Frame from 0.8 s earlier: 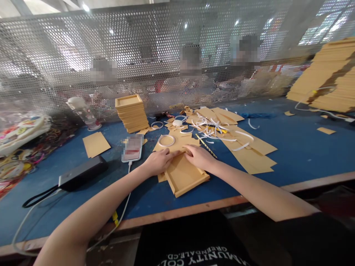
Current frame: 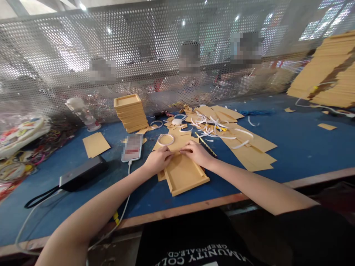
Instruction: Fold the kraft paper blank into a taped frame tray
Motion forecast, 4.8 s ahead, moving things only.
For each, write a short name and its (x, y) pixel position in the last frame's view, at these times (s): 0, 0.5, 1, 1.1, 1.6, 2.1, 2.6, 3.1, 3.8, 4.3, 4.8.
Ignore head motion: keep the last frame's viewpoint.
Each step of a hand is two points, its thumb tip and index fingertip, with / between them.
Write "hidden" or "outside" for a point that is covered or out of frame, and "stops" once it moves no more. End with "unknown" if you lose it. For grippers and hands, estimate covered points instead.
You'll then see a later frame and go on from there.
kraft paper frame tray: (184, 172) (184, 172) (184, 172) (184, 172) (184, 173) (183, 172) (185, 174) (185, 174) (190, 176) stops
left hand: (172, 156)/(174, 156) (172, 156)/(174, 156) (172, 155)/(174, 157) (172, 155)/(173, 157) (172, 155)/(173, 158) (166, 146)/(170, 145) (180, 167)/(186, 157) (181, 170)/(188, 157) (178, 162)/(187, 155) stops
right hand: (181, 152)/(179, 152) (177, 150)/(178, 151) (180, 150)/(177, 150) (180, 149)/(177, 150) (178, 152)/(180, 155) (180, 147)/(179, 151) (190, 154)/(188, 150) (189, 156)/(186, 153) (188, 154)/(188, 156) (188, 154)/(189, 159) (188, 154)/(189, 160)

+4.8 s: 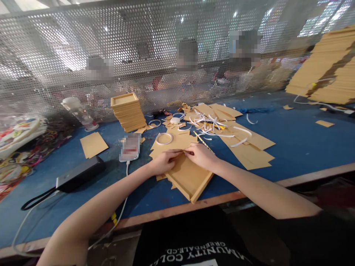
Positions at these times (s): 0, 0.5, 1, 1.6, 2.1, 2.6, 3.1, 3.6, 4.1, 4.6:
left hand: (174, 161)/(186, 155) (178, 167)/(187, 155) (176, 153)/(179, 151) (177, 158)/(183, 155) (178, 159)/(183, 159) (178, 158)/(180, 160) (178, 159)/(181, 160) (179, 158)/(181, 160) (179, 159)/(183, 158) (179, 159)/(186, 157)

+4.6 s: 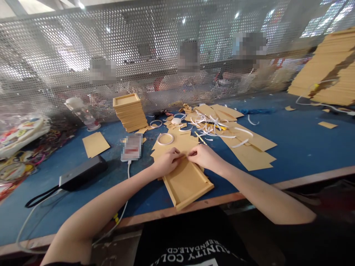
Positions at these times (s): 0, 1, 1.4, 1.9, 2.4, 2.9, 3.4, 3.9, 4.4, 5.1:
kraft paper frame tray: (186, 181) (186, 182) (186, 181) (185, 182) (185, 182) (186, 182) (185, 182) (186, 183) (185, 184) (186, 188)
left hand: (180, 159)/(187, 157) (180, 160)/(186, 158) (180, 160)/(189, 157) (180, 161)/(189, 159) (180, 161)/(189, 158) (180, 163)/(187, 158) (182, 164)/(188, 160) (181, 164)/(187, 160) (178, 161)/(186, 156) (174, 152)/(179, 144)
right hand: (189, 158)/(188, 161) (188, 159)/(187, 160) (187, 160)/(187, 158) (187, 160)/(188, 158) (188, 162)/(188, 159) (189, 163)/(187, 159) (190, 164)/(186, 159) (192, 169)/(186, 159) (193, 170)/(185, 159) (189, 165)/(184, 159)

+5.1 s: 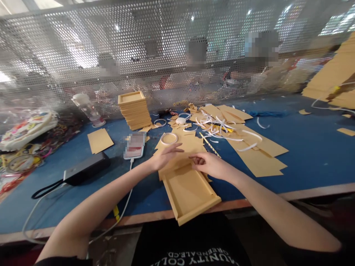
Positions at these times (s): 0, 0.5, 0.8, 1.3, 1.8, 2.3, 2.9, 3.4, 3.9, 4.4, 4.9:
kraft paper frame tray: (188, 190) (184, 180) (185, 180) (186, 172) (183, 166) (184, 164) (182, 159) (181, 157) (180, 155) stops
left hand: (177, 153)/(182, 145) (164, 165)/(163, 160) (167, 166)/(168, 162) (166, 164)/(166, 164) (172, 175)/(171, 180) (164, 172)/(166, 157) (164, 169)/(168, 162) (161, 167)/(167, 163) (162, 170)/(167, 166) (163, 167)/(167, 168) (161, 167)/(166, 166)
right hand: (191, 166)/(187, 160) (190, 161)/(189, 160) (190, 161)/(190, 161) (184, 153)/(183, 153) (167, 159)/(157, 163) (185, 175)/(190, 155) (187, 175)/(188, 161) (188, 172)/(189, 160) (191, 169)/(190, 160) (191, 169)/(190, 162) (190, 169)/(190, 163)

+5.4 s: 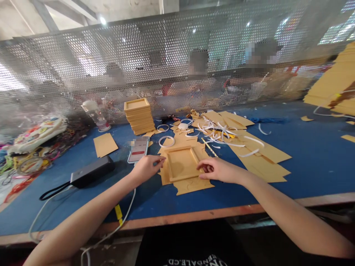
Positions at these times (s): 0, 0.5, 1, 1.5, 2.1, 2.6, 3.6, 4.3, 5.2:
white tape roll: (166, 142) (167, 141) (180, 143) (179, 144) (177, 146) (169, 144) (164, 141) (162, 142) (161, 142)
left hand: (163, 160)/(166, 160) (164, 145)/(165, 146) (182, 155)/(182, 154) (184, 157)/(185, 154) (180, 150)/(177, 155) (169, 149)/(169, 152) (166, 145)/(172, 140) (172, 146)/(173, 149) (174, 149)/(175, 152)
right hand: (199, 177)/(199, 172) (202, 160)/(202, 163) (186, 149)/(184, 141) (188, 151)/(187, 146) (190, 146)/(189, 147) (194, 143)/(195, 145) (191, 154)/(191, 156) (195, 143)/(197, 146) (194, 148)/(195, 150)

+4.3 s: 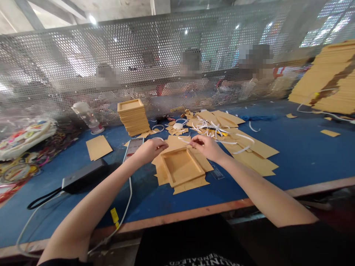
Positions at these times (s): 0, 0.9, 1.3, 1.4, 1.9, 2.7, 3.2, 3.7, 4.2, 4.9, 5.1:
kraft paper frame tray: (183, 167) (183, 167) (183, 167) (183, 167) (182, 166) (183, 167) (183, 167) (183, 168) (184, 166) (191, 174) (188, 172)
left hand: (167, 146)/(168, 149) (169, 150)/(171, 152) (166, 150)/(167, 153) (166, 152)/(165, 153) (164, 153)/(164, 152) (163, 154)/(164, 157) (163, 154)/(164, 156) (163, 153)/(163, 156) (164, 152)/(165, 153) (171, 154)/(173, 155) (169, 153)/(171, 154)
right hand: (190, 143)/(191, 146) (188, 147)/(190, 149) (188, 146)/(190, 148) (187, 146)/(188, 148) (185, 147)/(186, 150) (185, 148)/(185, 150) (185, 148)/(185, 151) (185, 148)/(184, 151) (185, 147)/(185, 149) (181, 153)/(181, 156) (189, 152)/(185, 154)

